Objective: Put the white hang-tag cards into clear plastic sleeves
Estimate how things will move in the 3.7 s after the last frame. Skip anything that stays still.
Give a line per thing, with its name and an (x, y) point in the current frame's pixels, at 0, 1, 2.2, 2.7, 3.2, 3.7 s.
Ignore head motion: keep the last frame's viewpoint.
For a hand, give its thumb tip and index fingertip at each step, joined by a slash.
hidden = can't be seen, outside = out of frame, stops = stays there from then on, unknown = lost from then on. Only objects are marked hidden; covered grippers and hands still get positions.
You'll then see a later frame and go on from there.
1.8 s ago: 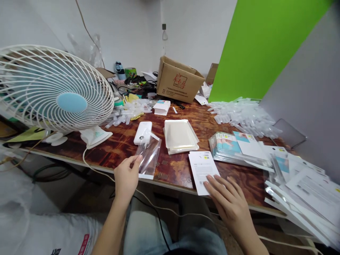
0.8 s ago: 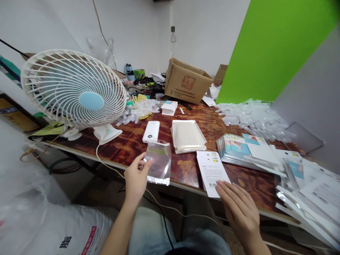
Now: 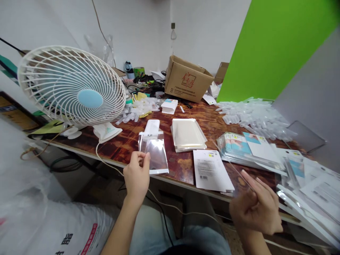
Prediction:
clear plastic sleeve: (154, 152) (152, 156) (161, 169) (162, 171) (181, 175) (337, 187)
white hang-tag card: (242, 178) (164, 183) (164, 158) (164, 160) (185, 162) outside
left hand: (150, 154)/(146, 158) (147, 159)/(155, 154) (151, 168)/(158, 164) (154, 175)/(169, 169) (211, 245)/(199, 195) unknown
right hand: (250, 192)/(246, 174) (175, 206)/(170, 198) (172, 182)/(169, 175) (173, 185)/(170, 174) (205, 201)/(201, 181) (337, 206)/(337, 200)

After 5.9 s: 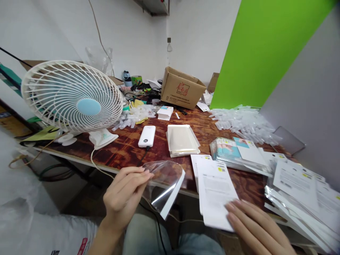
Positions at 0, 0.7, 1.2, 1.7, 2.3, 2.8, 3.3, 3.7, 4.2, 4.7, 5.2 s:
clear plastic sleeve: (162, 186) (172, 188) (172, 192) (186, 219) (177, 210) outside (300, 184) stops
white hang-tag card: (218, 195) (220, 223) (203, 221) (185, 219) (175, 207) outside (301, 181) stops
stack of clear plastic sleeves: (183, 140) (183, 140) (183, 140) (183, 140) (183, 140) (183, 140) (183, 140) (182, 140) (179, 138) (179, 127) (179, 130)
left hand: (149, 177)/(153, 178) (157, 181)/(163, 182) (155, 185)/(162, 185) (166, 212)/(177, 203) (195, 244)/(199, 239) (185, 160)/(181, 152) (174, 135)/(172, 138) (176, 133)/(174, 137) (181, 126)/(180, 128) (184, 129)/(179, 123) (182, 133)/(170, 123)
right hand: (234, 231)/(224, 218) (261, 252)/(258, 231) unknown

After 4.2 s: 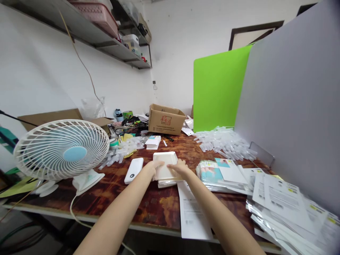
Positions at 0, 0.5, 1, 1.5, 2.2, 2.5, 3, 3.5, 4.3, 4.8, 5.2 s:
stack of clear plastic sleeves: (166, 167) (162, 158) (163, 160) (161, 159) (152, 186) (154, 187) (155, 183) (156, 179) stops
stack of white hang-tag cards: (193, 212) (193, 212) (193, 212) (193, 212) (191, 203) (192, 201) (191, 197) (195, 210) stops
clear plastic sleeve: hidden hidden hidden hidden hidden hidden hidden hidden (145, 172) (149, 180) (150, 177)
left hand: (166, 156)/(166, 157) (165, 160)/(162, 154) (164, 164)/(154, 155) (164, 162)/(157, 155) (162, 163)/(171, 157) (180, 171)/(180, 163) (159, 175)/(175, 176) (149, 161)/(144, 166) (141, 167)/(141, 168) (146, 170)/(135, 161) (148, 173)/(144, 172)
right hand: (169, 163)/(174, 161) (167, 153)/(166, 153) (163, 160)/(162, 158) (160, 156)/(160, 156) (185, 229)/(179, 187) (186, 219)/(182, 194) (185, 223)/(181, 199) (188, 237)/(183, 204) (189, 226)/(185, 202) (188, 222)/(185, 202) (185, 218)/(184, 201)

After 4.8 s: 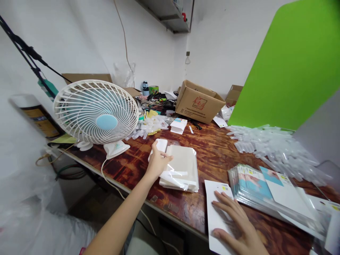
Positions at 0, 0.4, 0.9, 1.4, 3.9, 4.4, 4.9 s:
stack of clear plastic sleeves: (181, 168) (181, 168) (181, 168) (181, 168) (181, 165) (186, 164) (187, 160)
clear plastic sleeve: (173, 167) (174, 164) (176, 149) (177, 151) hidden hidden hidden
left hand: (172, 156)/(161, 143) (173, 159)/(169, 156) (171, 146)/(169, 150) (176, 144)/(164, 149) unknown
right hand: (213, 228)/(212, 204) (214, 226)/(212, 205) (216, 224)/(212, 204) (217, 224)/(213, 204) (188, 161)/(194, 160) (188, 157)/(188, 152) (189, 159)/(187, 157)

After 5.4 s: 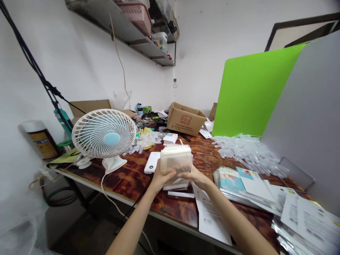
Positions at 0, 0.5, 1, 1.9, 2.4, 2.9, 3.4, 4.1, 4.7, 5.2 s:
stack of clear plastic sleeves: (176, 163) (175, 161) (170, 155) (168, 178) (170, 179) (180, 161) (173, 168) stops
left hand: (176, 170)/(167, 158) (177, 170)/(168, 155) (176, 165)/(166, 152) (168, 187)/(158, 162) (169, 183)/(163, 170) (172, 171)/(171, 162) (172, 168)/(165, 156) (173, 179)/(162, 166) (173, 179)/(162, 166) (173, 181)/(165, 168)
right hand: (178, 169)/(176, 165) (176, 160)/(175, 156) (171, 157)/(171, 150) (169, 181)/(165, 163) (175, 181)/(167, 155) (175, 166)/(177, 163) (174, 166)/(174, 164) (174, 178)/(179, 164) (171, 183)/(180, 163) (172, 180)/(180, 165)

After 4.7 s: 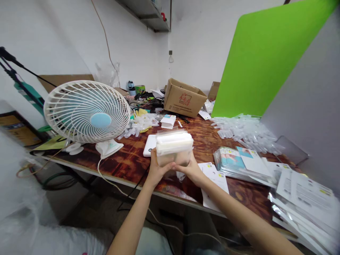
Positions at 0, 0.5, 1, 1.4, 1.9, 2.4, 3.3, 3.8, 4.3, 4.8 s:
stack of clear plastic sleeves: (174, 150) (175, 151) (176, 153) (175, 153) (175, 153) (176, 153) (176, 148) (178, 158) stops
left hand: (175, 162)/(163, 149) (175, 164)/(166, 151) (173, 160)/(167, 151) (174, 161)/(165, 149) (174, 163)/(165, 149) (173, 163)/(166, 151) (174, 152)/(167, 140) (180, 162)/(181, 151) (181, 164)/(183, 148) (182, 169)/(182, 148)
right hand: (173, 166)/(182, 145) (174, 163)/(182, 148) (185, 155)/(199, 136) (187, 150)/(189, 154) (186, 149)/(194, 152) (175, 163)/(182, 145) (177, 158)/(183, 138) (189, 168)/(211, 133) (192, 163)/(199, 132) (190, 159)/(187, 150)

